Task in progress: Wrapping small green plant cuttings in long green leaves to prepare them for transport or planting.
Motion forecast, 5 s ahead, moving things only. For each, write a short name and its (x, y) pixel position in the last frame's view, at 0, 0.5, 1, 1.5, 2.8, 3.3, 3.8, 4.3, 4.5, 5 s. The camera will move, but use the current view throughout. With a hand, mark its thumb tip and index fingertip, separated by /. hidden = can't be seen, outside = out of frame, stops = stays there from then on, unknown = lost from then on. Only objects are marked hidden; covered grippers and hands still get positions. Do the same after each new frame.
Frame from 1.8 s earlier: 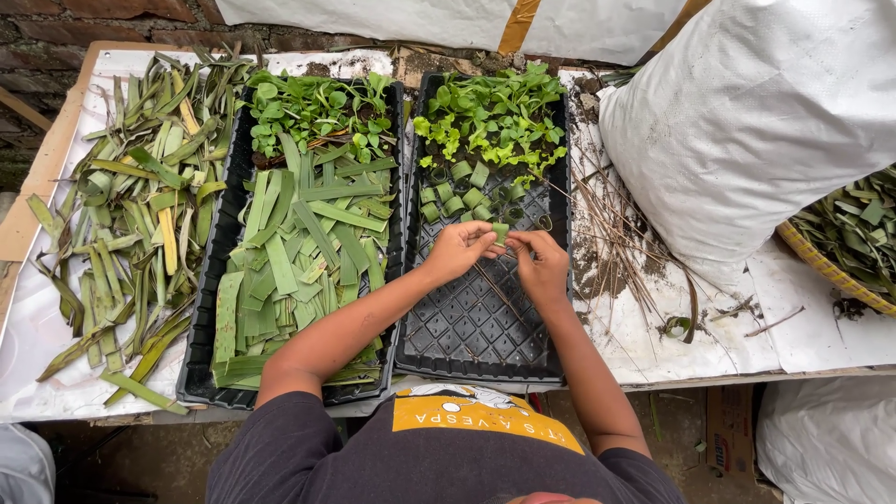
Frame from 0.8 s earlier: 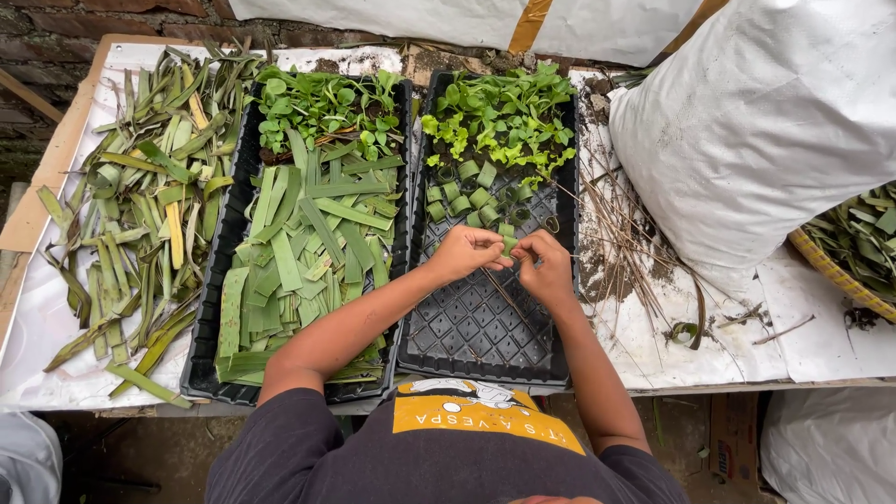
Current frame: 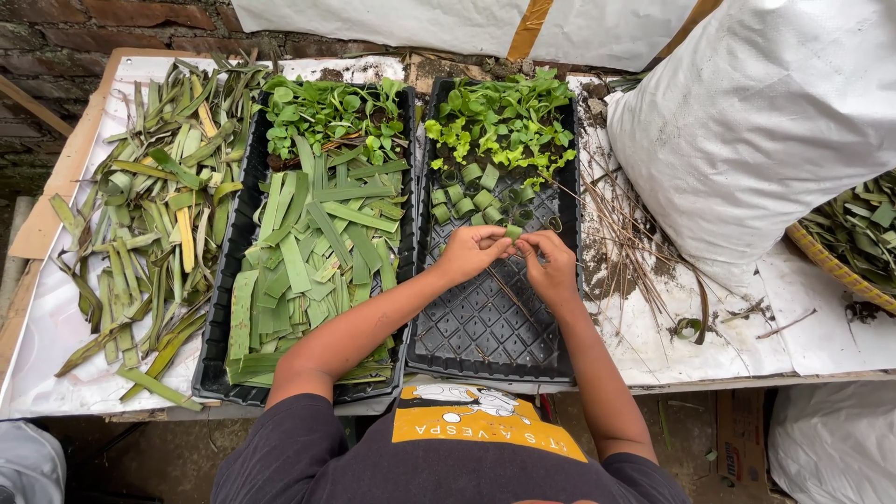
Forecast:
left hand: (510, 240)/(513, 228) (509, 240)/(511, 233) (505, 234)/(510, 229) (506, 232)/(509, 227) (507, 236)/(516, 223) (504, 224)/(520, 217) (502, 219)/(522, 235) (507, 228)/(526, 245) (508, 229)/(524, 247) (505, 232)/(513, 227)
right hand: (516, 239)/(518, 238) (520, 241)/(520, 241) (519, 239)/(515, 236) (519, 237)/(514, 235) (519, 239)/(525, 233) (521, 244)/(527, 237) (519, 246)/(525, 240) (526, 237)/(526, 227) (528, 236)/(527, 230) (537, 235)/(541, 222)

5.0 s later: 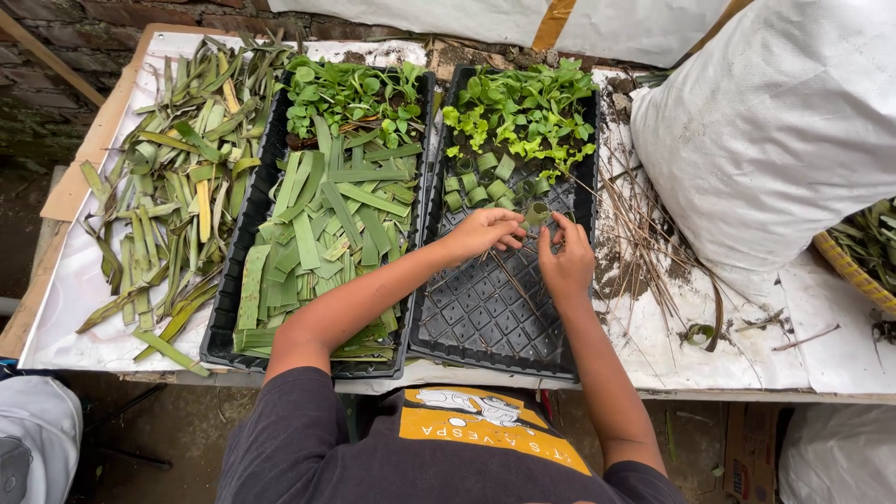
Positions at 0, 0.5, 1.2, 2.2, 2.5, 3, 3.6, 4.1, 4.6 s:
green leaf strip: hidden hidden hidden hidden hidden hidden (341, 219) (343, 214) (408, 203)
left hand: (515, 224)/(524, 219) (400, 229)/(399, 201) (391, 258)/(366, 219) (350, 222)/(345, 221) (365, 252)/(350, 237) (359, 223)/(341, 213) (348, 201)/(336, 195) (339, 190)/(338, 181) (394, 204)/(400, 196)
right hand: (547, 228)/(553, 215) (545, 233)/(549, 217) (538, 232)/(540, 220) (537, 233)/(536, 223) (538, 234)/(537, 225) (541, 234)/(540, 225) (539, 232)/(538, 224) (539, 231)/(538, 223) (521, 234)/(517, 226)

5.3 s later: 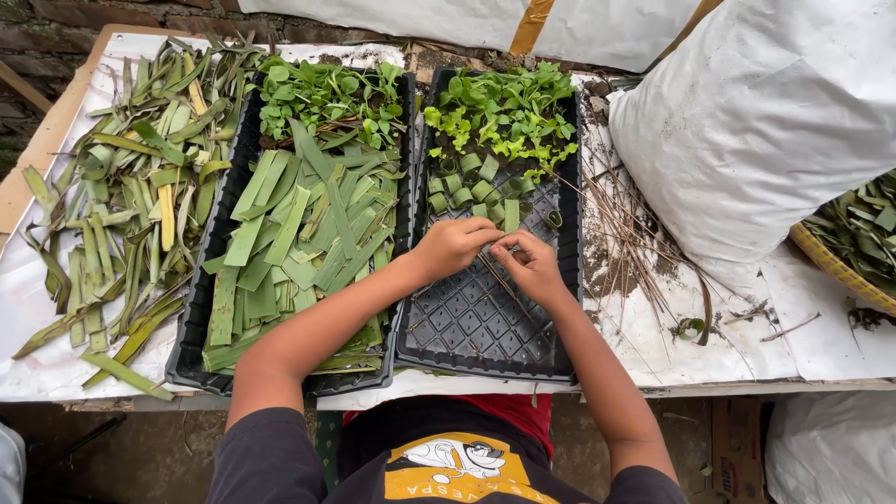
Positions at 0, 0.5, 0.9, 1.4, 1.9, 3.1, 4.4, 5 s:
green leaf strip: (511, 218) (499, 244) (487, 271) (516, 260) (501, 253) (500, 241) (499, 233) (504, 251)
left hand: (487, 234)/(497, 236) (500, 250)/(512, 229) (500, 233)/(504, 229) (511, 273)/(509, 281) (506, 257)/(507, 263) (496, 243)/(505, 244) (492, 222)/(514, 222) (505, 244)/(520, 250)
right hand: (496, 246)/(495, 246) (503, 250)/(507, 263) (491, 250)/(489, 241) (523, 241)/(514, 231) (513, 247)/(507, 226) (499, 255)/(493, 260) (507, 244)/(508, 249) (515, 250)/(521, 252)

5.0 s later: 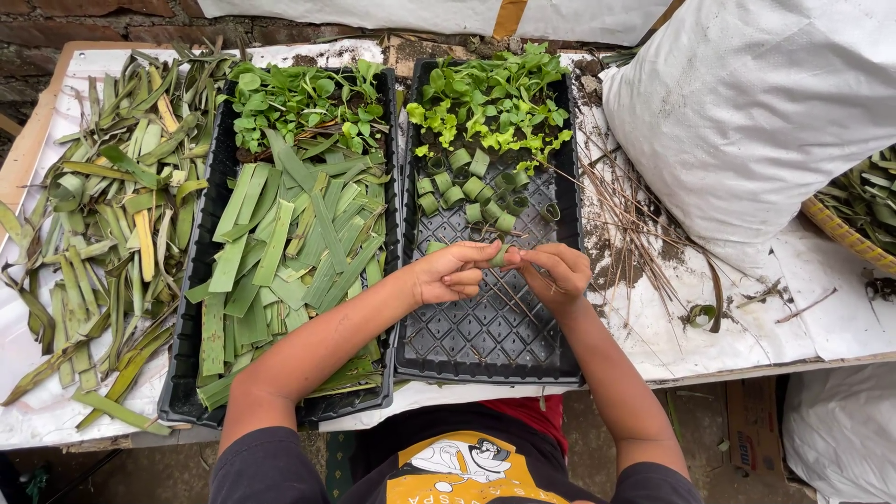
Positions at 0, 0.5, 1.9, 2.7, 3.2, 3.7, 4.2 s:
left hand: (500, 247)/(517, 252) (490, 244)/(504, 243) (502, 255)/(513, 235) (495, 247)/(505, 239) (488, 237)/(500, 233) (497, 248)/(492, 243) (503, 252)/(505, 239)

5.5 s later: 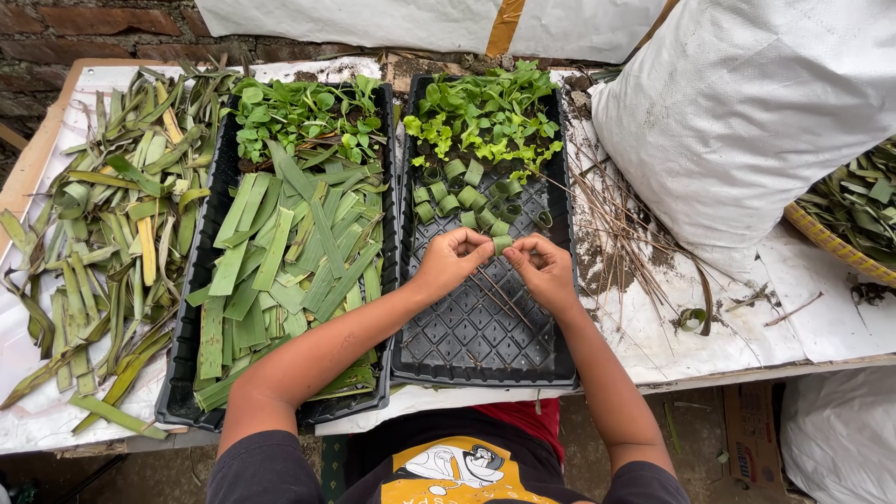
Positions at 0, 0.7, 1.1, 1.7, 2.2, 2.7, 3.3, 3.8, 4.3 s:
thin brown stick: (497, 288) (504, 295) (502, 294) (499, 291) (499, 291) (501, 292) (515, 309) (526, 324) (526, 324)

